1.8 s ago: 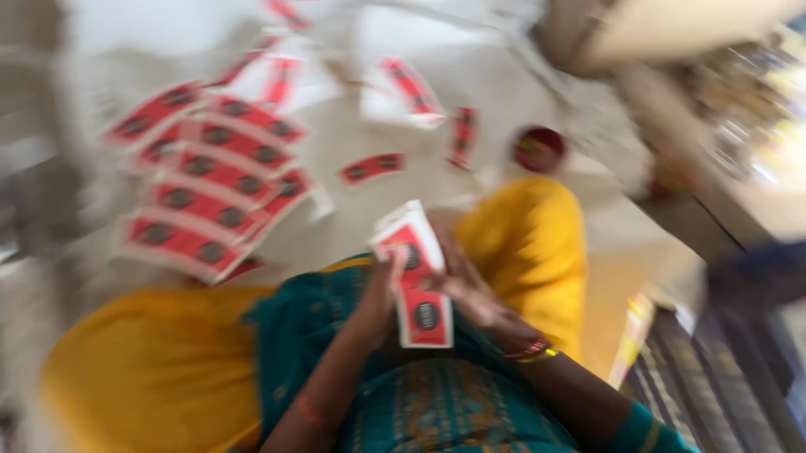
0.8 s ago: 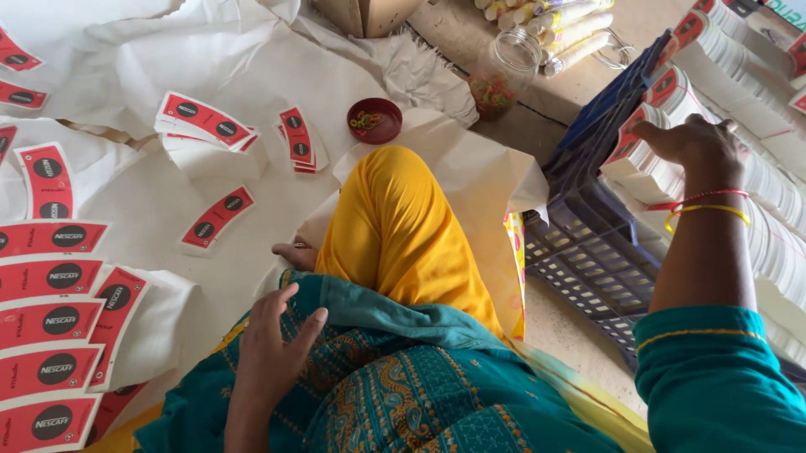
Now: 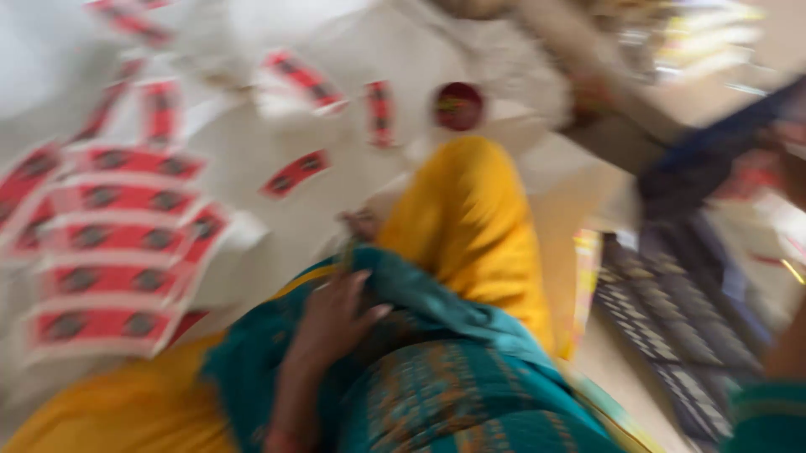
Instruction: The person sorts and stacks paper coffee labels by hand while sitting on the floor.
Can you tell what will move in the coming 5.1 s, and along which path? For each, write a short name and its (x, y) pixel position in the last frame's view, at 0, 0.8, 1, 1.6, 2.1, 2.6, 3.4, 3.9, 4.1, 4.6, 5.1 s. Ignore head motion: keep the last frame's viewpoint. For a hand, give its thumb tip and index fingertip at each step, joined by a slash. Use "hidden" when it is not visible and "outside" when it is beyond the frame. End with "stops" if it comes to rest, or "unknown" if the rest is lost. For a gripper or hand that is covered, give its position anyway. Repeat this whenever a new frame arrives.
left hand: (384, 311)/(363, 273) (220, 337)/(198, 294) (158, 268)/(119, 211) outside (45, 225)/(0, 207) outside unknown

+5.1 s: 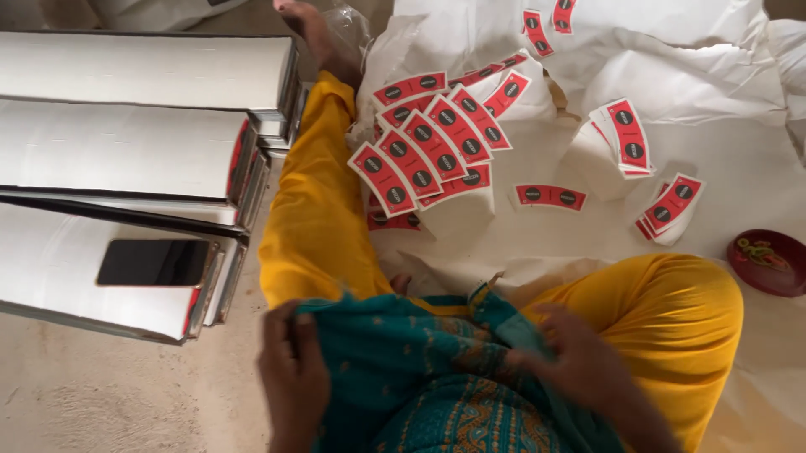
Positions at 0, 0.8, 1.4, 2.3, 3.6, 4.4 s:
fanned bunch of red Nescafe labels: (428, 148) (428, 148) (415, 145) (413, 152) (384, 163) (464, 208)
left hand: (308, 313)/(304, 304) (322, 282)/(306, 256) (385, 179)/(379, 178) (387, 175)/(384, 177) (379, 164)/(386, 169) (461, 208)/(459, 212)
right hand: (527, 345)/(543, 316) (647, 237)/(658, 230) (470, 128)/(485, 130) (462, 111)/(467, 120) (405, 132)/(414, 134) (489, 189)/(499, 188)

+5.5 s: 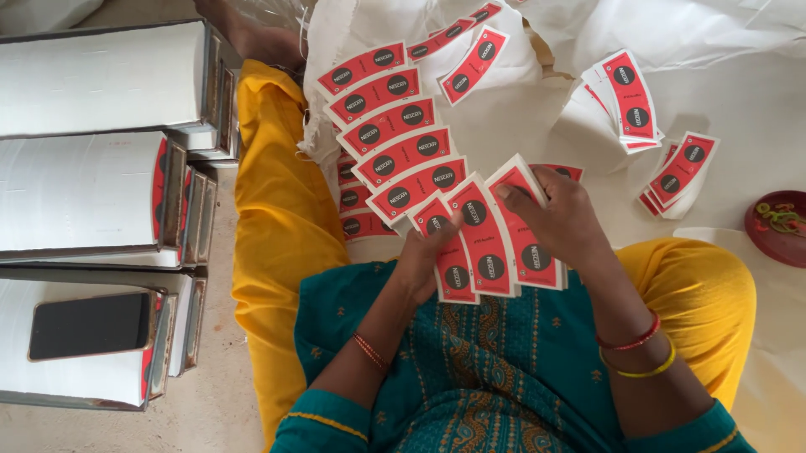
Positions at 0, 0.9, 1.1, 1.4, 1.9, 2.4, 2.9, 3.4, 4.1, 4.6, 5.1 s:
fanned bunch of red Nescafe labels: (485, 235) (482, 234) (475, 229) (477, 223) (468, 244) (465, 237) (561, 163) (545, 171) (545, 166) stops
fanned bunch of red Nescafe labels: (388, 128) (388, 128) (388, 128) (388, 128) (388, 128) (388, 128) (388, 128) (388, 128) (384, 127) (394, 161) (403, 164)
left hand: (454, 215)/(459, 207) (456, 207)/(447, 192) (439, 201)/(430, 191) (434, 200)/(428, 194) (424, 189)/(455, 197) (412, 202)/(438, 196) (383, 180)/(371, 169) (323, 176)/(330, 172) (348, 169)/(347, 163) (343, 207)/(348, 201) (349, 201)/(338, 192)
right hand: (498, 192)/(504, 183) (514, 168)/(491, 174) (527, 156)/(504, 170) (549, 157)/(546, 146) (493, 181)/(465, 192) (470, 200)/(475, 186) (562, 144)/(574, 146) (520, 164)/(514, 143) (460, 147)/(465, 157) (426, 236)/(419, 240) (448, 107)/(465, 95)

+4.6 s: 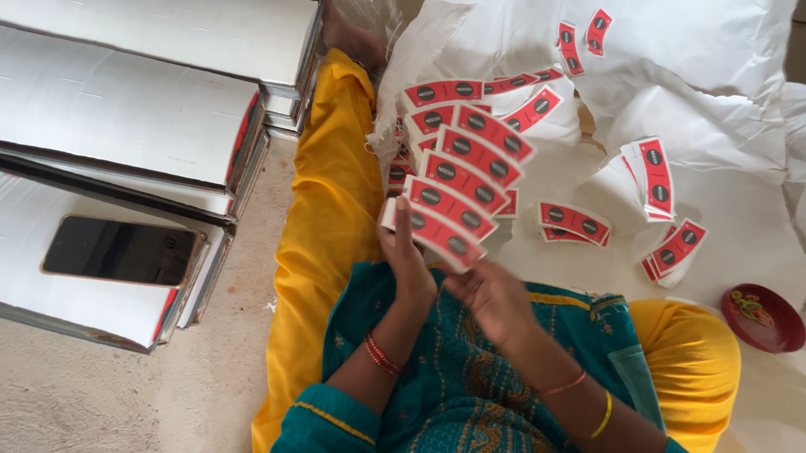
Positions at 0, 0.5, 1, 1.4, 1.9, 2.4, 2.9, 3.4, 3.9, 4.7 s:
fanned bunch of red Nescafe labels: (458, 182) (454, 189) (417, 211) (433, 201) (443, 203) (443, 205) (422, 213) (449, 206) (425, 213) (441, 211)
small stack of red Nescafe labels: hidden hidden (460, 160) (580, 200) (578, 210) (575, 220) stops
small stack of red Nescafe labels: hidden hidden hidden hidden hidden (467, 157) (455, 175) (475, 158) (447, 167) (476, 157)
left hand: (409, 208)/(403, 206) (414, 204)/(398, 195) (412, 209)/(406, 205) (408, 210)/(400, 204) (418, 209)/(407, 204) (421, 208)/(414, 201) stops
right hand: (475, 253)/(462, 256) (505, 154)/(516, 149) (469, 172)/(468, 144) (579, 197)/(581, 184) (507, 172)/(511, 166) (469, 171)/(477, 156) (450, 186)/(458, 158) (473, 170)/(483, 154) (451, 178)/(461, 158) (468, 164)/(479, 152)

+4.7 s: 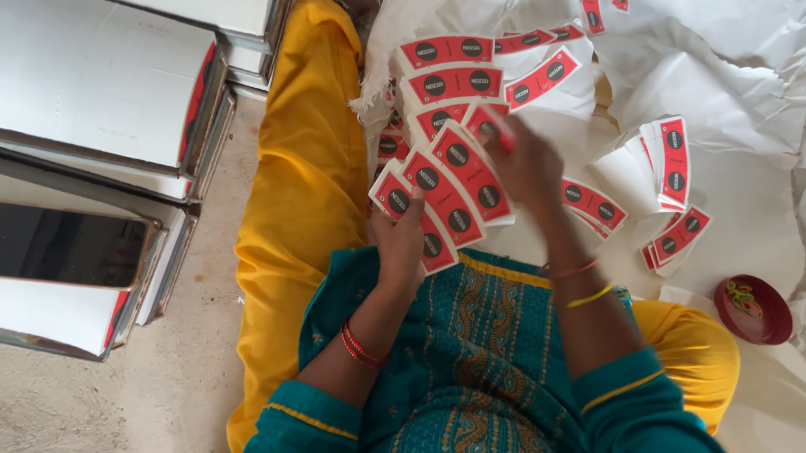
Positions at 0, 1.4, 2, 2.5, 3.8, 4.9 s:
fanned bunch of red Nescafe labels: (445, 191) (428, 197) (460, 196) (458, 208) (386, 188) (464, 222)
small stack of red Nescafe labels: hidden hidden (500, 185) (529, 206) (774, 252) (751, 267)
small stack of red Nescafe labels: (491, 132) (594, 218) stops
left hand: (418, 191)/(415, 183) (423, 188)/(412, 172) (428, 183)/(417, 173) (434, 191)/(429, 172) (370, 171)/(367, 160) (458, 199)/(441, 178)
right hand: (480, 139)/(493, 123) (445, 172)/(470, 147) (486, 149)/(482, 144) (522, 166)/(497, 160) (795, 240)/(792, 232) (578, 208)/(572, 170)

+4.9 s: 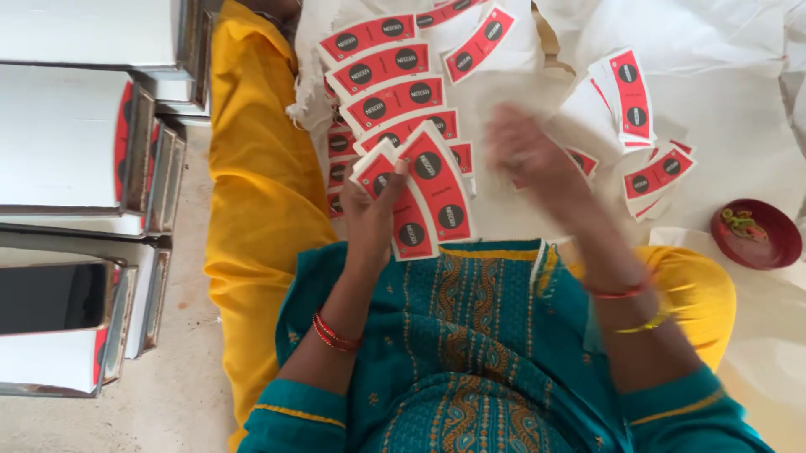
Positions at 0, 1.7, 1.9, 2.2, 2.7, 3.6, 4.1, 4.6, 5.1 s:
fanned bunch of red Nescafe labels: (416, 191) (440, 223) (538, 167) (727, 170) (672, 169) stops
fanned bunch of red Nescafe labels: (394, 101) (394, 101) (394, 101) (394, 101) (394, 101) (383, 102) (377, 151) (406, 153) (360, 168)
small stack of red Nescafe labels: hidden hidden hidden hidden hidden hidden hidden (467, 96) (401, 113)
left hand: (398, 169)/(383, 152) (398, 180)/(414, 176) (370, 171)/(379, 155) (321, 154)/(337, 140) (337, 152)/(345, 144) (326, 149)/(329, 140) (352, 167)/(329, 158) (360, 175)/(340, 161) (355, 174)/(342, 161)
right hand: (522, 152)/(512, 115) (450, 181)/(442, 170) (555, 179)/(560, 139) (764, 143)/(755, 135) (737, 170)/(742, 171) (469, 125)/(473, 140) (419, 213)/(412, 217) (462, 104)/(482, 94) (422, 130)/(413, 96)

